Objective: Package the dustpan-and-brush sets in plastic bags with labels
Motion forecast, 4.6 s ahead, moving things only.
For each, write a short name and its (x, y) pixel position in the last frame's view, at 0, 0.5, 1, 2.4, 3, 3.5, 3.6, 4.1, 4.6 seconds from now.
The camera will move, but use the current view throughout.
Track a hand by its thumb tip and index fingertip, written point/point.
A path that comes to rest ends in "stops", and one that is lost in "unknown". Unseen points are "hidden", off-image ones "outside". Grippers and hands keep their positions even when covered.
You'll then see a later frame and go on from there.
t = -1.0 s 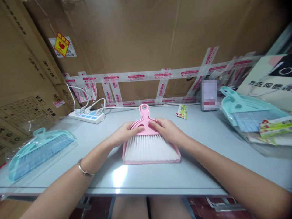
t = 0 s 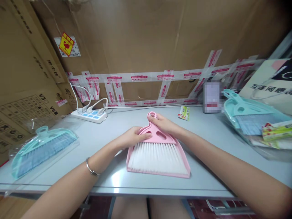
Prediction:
pink dustpan: (158, 157) (159, 158) (162, 159) (159, 159) (155, 145) (151, 131) (147, 129) (143, 123) (148, 124)
pink brush with white bristles: (156, 145) (157, 145) (160, 147) (156, 147) (151, 137) (147, 128) (144, 125) (139, 118) (144, 119)
green and yellow paper label: (184, 113) (184, 113) (184, 113) (184, 113) (182, 113) (178, 108) (164, 118) (151, 122) (151, 124)
left hand: (155, 135)/(151, 139) (156, 135)/(151, 140) (157, 132)/(150, 140) (156, 132)/(151, 141) (148, 125)/(147, 132) (143, 119)/(144, 124) (141, 117)/(143, 121) (146, 122)/(145, 117) (147, 122)/(145, 116)
right hand: (145, 116)/(150, 122) (146, 118)/(153, 123) (151, 121)/(153, 122) (148, 118)/(151, 125) (185, 122)/(184, 120) (175, 111)/(176, 115) (163, 119)/(164, 122) (144, 137)/(143, 132) (154, 119)/(152, 116)

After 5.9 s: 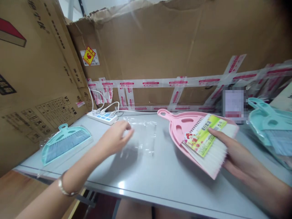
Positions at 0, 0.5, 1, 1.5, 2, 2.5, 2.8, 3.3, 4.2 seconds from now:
pink dustpan: (197, 139) (181, 153) (160, 131) (167, 126) (162, 126) (159, 127) (161, 124) (160, 124) (160, 119)
pink brush with white bristles: (192, 132) (175, 144) (156, 124) (164, 120) (159, 122) (156, 123) (158, 120) (157, 119) (156, 115)
green and yellow paper label: (205, 135) (184, 145) (163, 131) (172, 128) (162, 129) (157, 128) (160, 123) (157, 122) (159, 123)
clear plastic bag: (139, 135) (138, 127) (149, 117) (159, 110) (161, 119) (158, 128) (161, 127) (160, 125) (160, 120)
left hand: (133, 132)/(131, 132) (140, 134)/(140, 135) (149, 134)/(150, 136) (137, 114)/(136, 113) (161, 134)/(160, 130) (146, 121)/(149, 129) (154, 132)/(138, 117) (151, 129)/(149, 128) (154, 137)/(151, 122)
right hand: (203, 130)/(201, 124) (182, 138)/(178, 135) (165, 127)/(163, 123) (175, 125)/(174, 121) (174, 125)/(171, 123) (173, 133)/(175, 120) (175, 128)/(181, 122) (177, 144)/(169, 121) (176, 127)/(175, 122)

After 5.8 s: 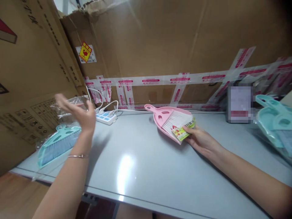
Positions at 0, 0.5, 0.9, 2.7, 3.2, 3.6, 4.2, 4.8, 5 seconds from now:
pink dustpan: (170, 123) (151, 128) (161, 143) (134, 121) (134, 122) (122, 123) stops
pink brush with white bristles: (168, 120) (151, 123) (161, 136) (159, 135) stops
green and yellow paper label: (183, 130) (189, 131) (200, 129) stops
clear plastic bag: (72, 106) (71, 117) stops
teal dustpan: (276, 125) (276, 125) (276, 125) hidden outside (231, 123) (154, 119) (136, 118) (132, 116)
teal brush with blue bristles: (281, 127) (281, 127) (281, 127) hidden (288, 124) (233, 120) (157, 115) (158, 128) (174, 123)
green and yellow paper label: hidden hidden hidden hidden outside outside (225, 128) stops
clear plastic bag: (277, 131) (277, 131) (277, 131) hidden outside (237, 125) (159, 118) (141, 114) (133, 111)
left hand: (92, 102)/(70, 94) (138, 115)/(138, 113) (154, 132)/(154, 121) (127, 127)/(131, 125) (127, 128)/(131, 123) (148, 115)/(153, 117) (140, 112)/(136, 108) (111, 106)/(117, 105) (104, 108)/(111, 106)
right hand: (180, 127)/(181, 119) (191, 119)/(200, 110) (157, 137)/(157, 130) unknown

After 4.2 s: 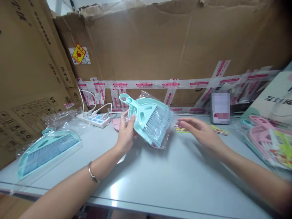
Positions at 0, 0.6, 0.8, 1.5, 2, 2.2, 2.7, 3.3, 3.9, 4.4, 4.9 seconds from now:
teal dustpan: (148, 122) (130, 121) (126, 119) (120, 119) (154, 123) (146, 117) (132, 121) (131, 120) (127, 122) stops
teal brush with blue bristles: (151, 117) (152, 131) (166, 125) (154, 126) stops
clear plastic bag: (153, 120) (134, 117) (127, 114) (121, 114) (56, 105) (56, 114) (51, 134) stops
pink dustpan: (270, 144) (270, 144) (270, 144) (270, 144) (270, 144) (270, 144) (270, 144) (270, 144) (221, 136) (179, 130) (144, 121)
pink brush with white bristles: (271, 141) (271, 141) (271, 141) (271, 141) (271, 141) (271, 141) (271, 141) (271, 141) (228, 135) (179, 128) (144, 115)
green and yellow paper label: (282, 148) (282, 148) (282, 148) (282, 148) (282, 148) (282, 148) (282, 148) (282, 148) (226, 137) (178, 127) (146, 124)
clear plastic bag: (269, 147) (269, 147) (269, 147) (269, 147) (269, 147) (269, 147) (269, 147) (269, 147) (224, 139) (184, 132) (148, 118)
left hand: (134, 115)/(130, 111) (105, 109)/(112, 108) (98, 110)/(106, 109) (93, 110)/(101, 111) (27, 121)/(38, 114) (17, 128)/(18, 124) (68, 102)/(47, 92) (124, 125)/(126, 127) (138, 134)/(135, 131) (146, 120)/(153, 123) (128, 114)/(132, 114)
right hand: (181, 122)/(180, 123) (163, 125)/(166, 124) (177, 120)/(180, 117) (140, 120)/(142, 121) (160, 111)/(160, 115) (145, 105)/(146, 107) (136, 110)/(135, 109) (204, 132)/(198, 128) unknown

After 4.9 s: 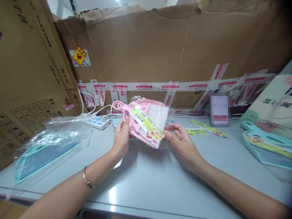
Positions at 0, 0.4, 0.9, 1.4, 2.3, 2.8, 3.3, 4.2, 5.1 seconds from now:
pink dustpan: (145, 123) (154, 133) (163, 127) (139, 126) (120, 117) (127, 123) (127, 126) stops
pink brush with white bristles: (146, 118) (156, 128) (165, 124) (142, 123) (154, 126) (160, 127) stops
green and yellow paper label: (147, 127) (156, 133) (168, 125) (190, 120) (204, 130) stops
clear plastic bag: (150, 120) (125, 112) (74, 108) stops
teal dustpan: (270, 146) (270, 146) (270, 146) (270, 146) (270, 146) hidden hidden hidden (158, 126)
teal brush with blue bristles: (270, 145) (270, 145) (270, 145) (270, 145) (270, 145) hidden hidden (145, 127) (153, 119)
green and yellow paper label: (269, 145) (269, 145) (269, 145) (269, 145) (269, 145) hidden hidden (149, 131) (158, 128)
clear plastic bag: (272, 151) (272, 151) (272, 151) (272, 151) (272, 151) hidden hidden (147, 135) (154, 127)
left hand: (129, 116)/(132, 115) (104, 104)/(112, 112) (109, 106)/(99, 97) (129, 114)/(128, 106) (127, 119)/(119, 114) (134, 134)/(126, 114) (136, 117)/(135, 110) (133, 114)/(131, 123) (138, 119)/(135, 126)
right hand: (165, 131)/(170, 127) (164, 138)/(164, 128) (172, 131)/(171, 124) (195, 126)/(193, 121) (164, 124)/(160, 127) unknown

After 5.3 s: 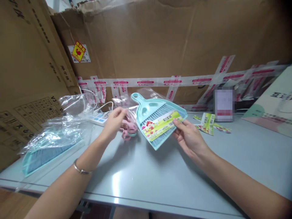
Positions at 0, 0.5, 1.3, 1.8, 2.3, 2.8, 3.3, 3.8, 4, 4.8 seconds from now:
teal dustpan: (158, 120) (160, 124) (151, 138) hidden (122, 124) (124, 122) (130, 118) hidden hidden hidden
teal brush with blue bristles: (154, 114) (157, 117) (156, 131) (158, 119) (158, 119) (158, 117) (162, 116) stops
green and yellow paper label: (162, 125) (164, 122) (204, 122) stops
clear plastic bag: (139, 106) (81, 101) (90, 118) stops
left hand: (127, 108)/(124, 115) (123, 111)/(124, 117) (149, 126)/(145, 115) (135, 117)/(128, 117) (140, 126)/(132, 126) (131, 121)/(127, 125) (92, 99)/(93, 112) (139, 115)/(136, 104) (143, 119)/(143, 112) (145, 127)/(147, 124)
right hand: (171, 119)/(172, 117) (173, 119)/(172, 117) (155, 128)/(154, 121) (168, 123)/(159, 122) (164, 126)/(160, 122) (169, 125)/(160, 121) (178, 114)/(174, 107) (162, 127)/(163, 131) (169, 119)/(171, 122) (165, 124)/(162, 122)

